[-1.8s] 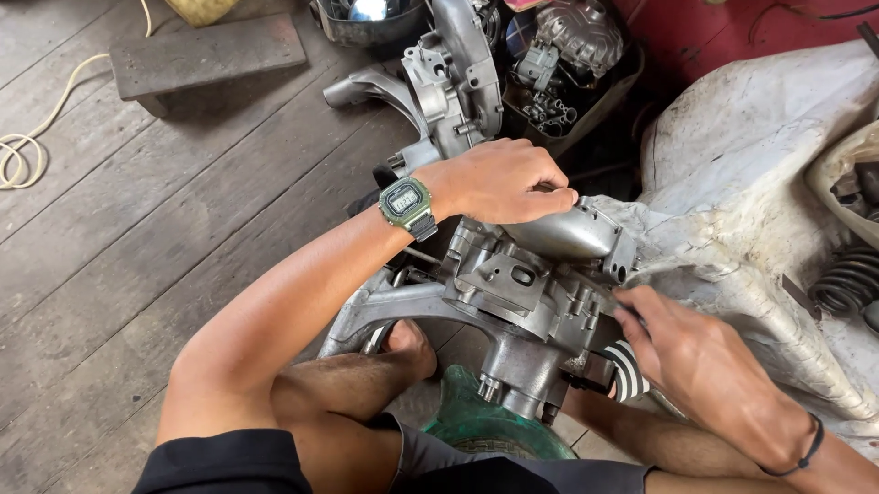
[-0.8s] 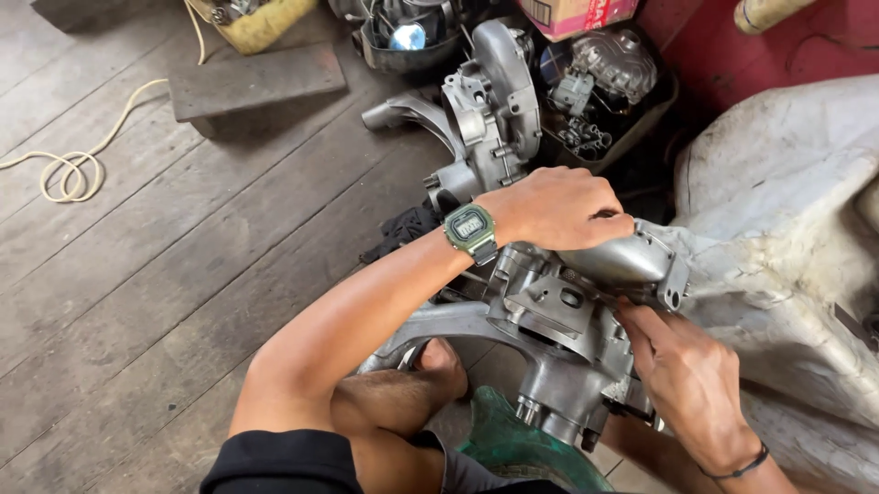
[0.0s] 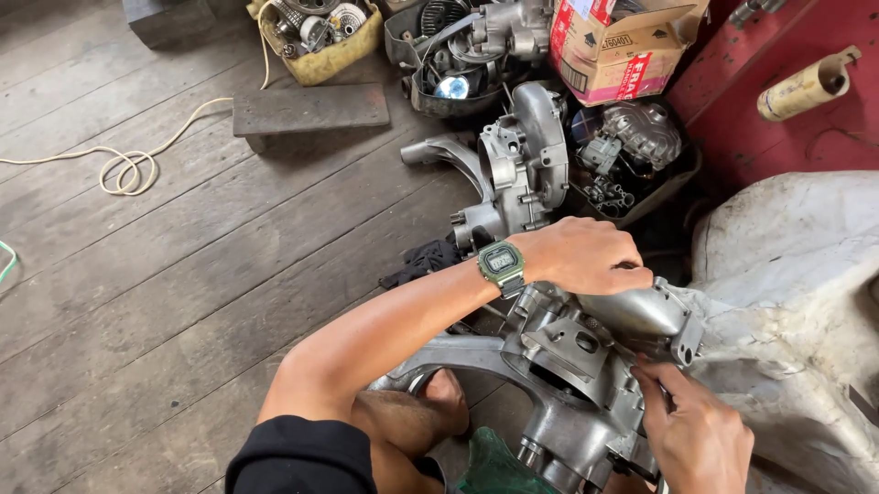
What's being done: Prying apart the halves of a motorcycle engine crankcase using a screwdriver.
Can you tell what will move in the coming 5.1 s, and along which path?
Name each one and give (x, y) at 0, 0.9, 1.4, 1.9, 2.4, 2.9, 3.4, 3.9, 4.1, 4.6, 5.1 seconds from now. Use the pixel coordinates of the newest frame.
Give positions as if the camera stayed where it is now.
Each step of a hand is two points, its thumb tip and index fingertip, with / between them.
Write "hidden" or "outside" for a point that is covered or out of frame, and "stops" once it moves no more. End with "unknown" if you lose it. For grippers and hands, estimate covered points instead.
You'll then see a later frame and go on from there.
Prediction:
blue-handled screwdriver: (637, 366) (655, 380) (669, 383) (665, 382) (667, 388) (648, 377) (662, 391) (644, 381) (657, 389) (655, 387) (648, 381)
left hand: (651, 275)/(599, 271) (648, 273)/(602, 290) (651, 276)/(607, 292) (652, 277)/(626, 293) (652, 279)/(629, 290) (651, 275)/(609, 289) (648, 276)/(599, 284) (649, 277)/(612, 291) (650, 275)/(610, 291) stops
right hand: (640, 377)/(643, 372) (650, 387)/(652, 382) (658, 383)/(666, 389) (653, 373)/(653, 370) (659, 381)/(659, 374) (634, 375)/(649, 375) (650, 391)/(662, 393) (633, 382)/(646, 385) (646, 386)/(661, 394) (646, 384)/(658, 389) (634, 379)/(642, 385)

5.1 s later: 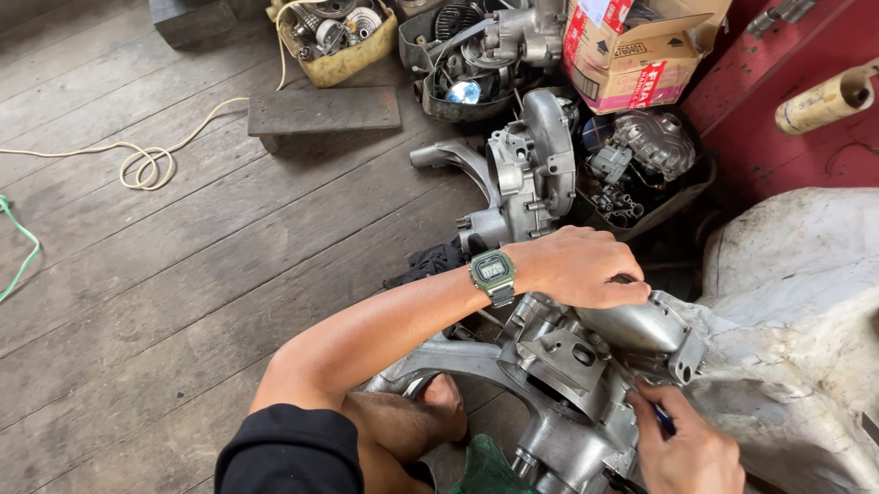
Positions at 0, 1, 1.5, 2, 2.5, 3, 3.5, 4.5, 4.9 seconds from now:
blue-handled screwdriver: (646, 395) (657, 409) (633, 389) (650, 402) (637, 397) (632, 402) stops
left hand: (647, 289)/(602, 301) (646, 290)/(605, 304) (648, 290)/(604, 301) (649, 290)/(608, 302) (648, 290)/(627, 305) (648, 289)/(626, 301) (649, 290)/(626, 304) (642, 283)/(595, 286) (645, 281)/(642, 299)
right hand: (632, 394)/(640, 400) (649, 405)/(658, 411) (624, 391)/(631, 391) (647, 399)/(648, 401) (633, 405)/(643, 410) (625, 400)/(632, 413) (626, 408)/(632, 421) (631, 416)/(640, 418) (631, 418)/(636, 421)

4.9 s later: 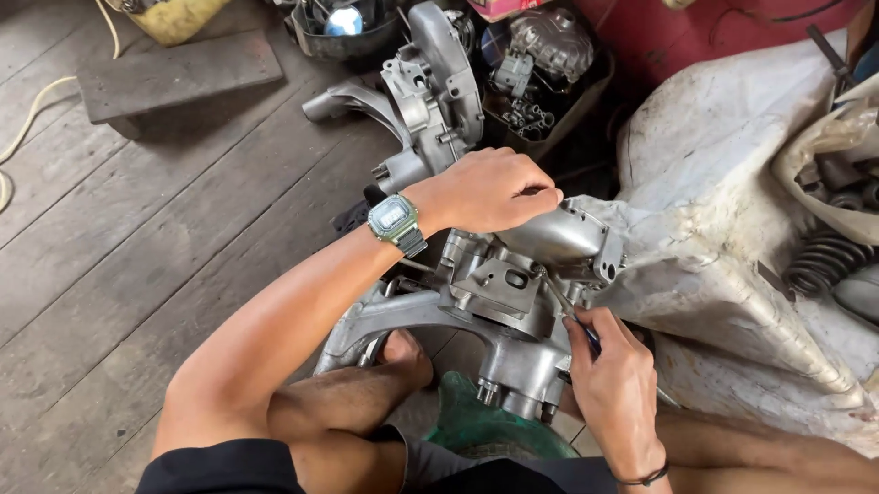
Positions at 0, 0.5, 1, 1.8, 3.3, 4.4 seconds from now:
blue-handled screwdriver: (573, 314) (570, 299) (553, 295) hidden hidden (608, 289)
left hand: (558, 192)/(560, 211) (554, 193)/(511, 218) (554, 194)/(535, 224) (556, 191)/(511, 208) (563, 192)/(508, 204) (560, 188)/(507, 211)
right hand: (571, 327)/(576, 328) (562, 303)/(566, 299) (554, 310)/(554, 297) (547, 250)/(546, 266) (546, 251)/(542, 265) (627, 313)/(601, 281)

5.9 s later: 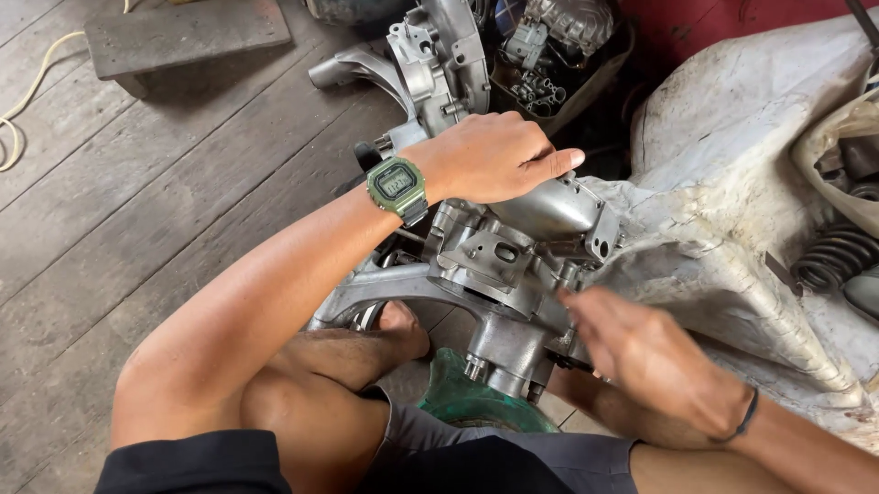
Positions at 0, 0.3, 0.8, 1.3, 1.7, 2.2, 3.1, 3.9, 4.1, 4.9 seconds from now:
blue-handled screwdriver: (556, 281) (557, 272) (560, 275) (567, 281) (561, 282) (541, 273) (523, 277) (527, 276) (528, 274) (513, 257)
right hand: (592, 327)/(565, 313) (599, 310)/(570, 283) (595, 309)/(574, 284) (598, 324)/(582, 290) (597, 330)/(565, 295) (589, 318)/(551, 293) (563, 316)/(524, 291) (581, 324)/(532, 295) (578, 311)/(537, 281) (567, 299)/(520, 279)

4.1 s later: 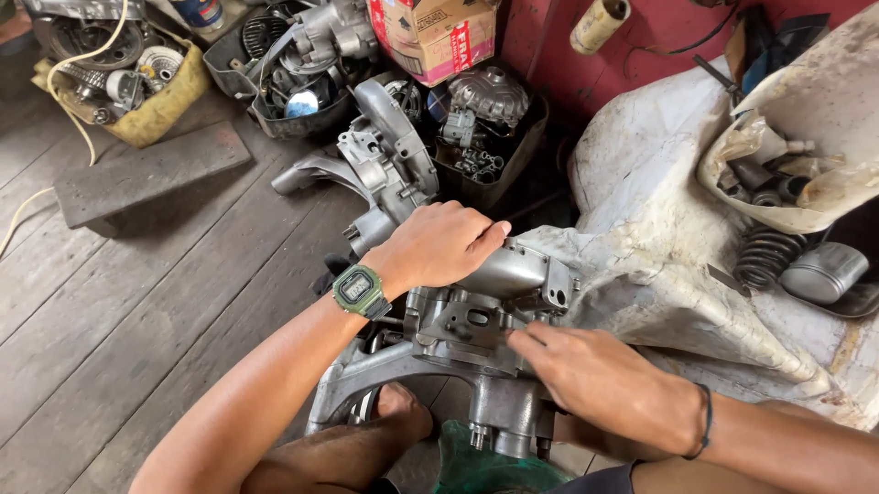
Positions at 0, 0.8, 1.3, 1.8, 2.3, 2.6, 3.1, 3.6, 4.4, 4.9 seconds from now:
blue-handled screwdriver: (501, 332) (485, 319) (491, 315) (492, 319) (498, 315) (495, 313) (495, 317) (495, 321) (494, 319) (488, 318)
right hand: (554, 358)/(511, 338) (542, 348)/(496, 338) (532, 342)/(505, 325) (556, 352)/(500, 337) (556, 350)/(500, 329) (544, 346)/(509, 326) (557, 349)/(500, 340) (557, 352)/(499, 339) (544, 349)/(498, 335) (536, 344)/(500, 338)

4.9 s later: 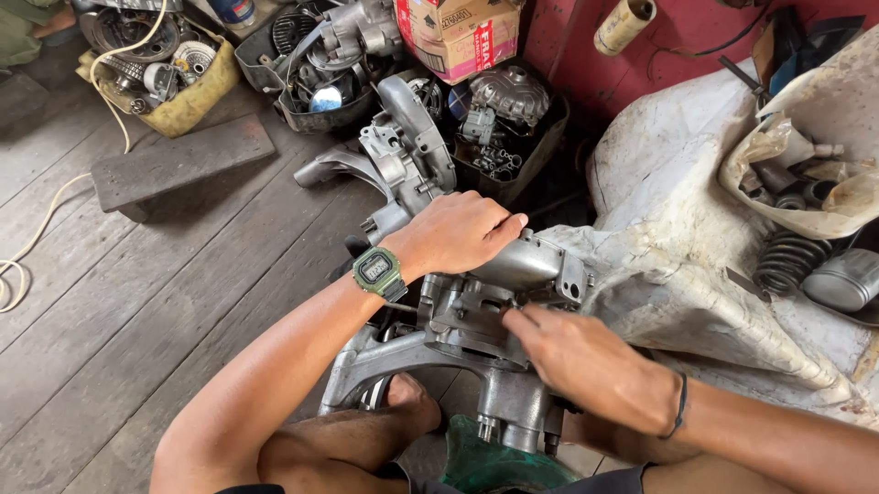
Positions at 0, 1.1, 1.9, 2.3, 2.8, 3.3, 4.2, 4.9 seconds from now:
right hand: (549, 336)/(513, 329) (553, 329)/(510, 319) (546, 338)/(512, 328) (550, 337)/(512, 330) (528, 347)/(505, 332) (533, 332)/(513, 319) (550, 338)/(520, 320) (559, 334)/(537, 340)

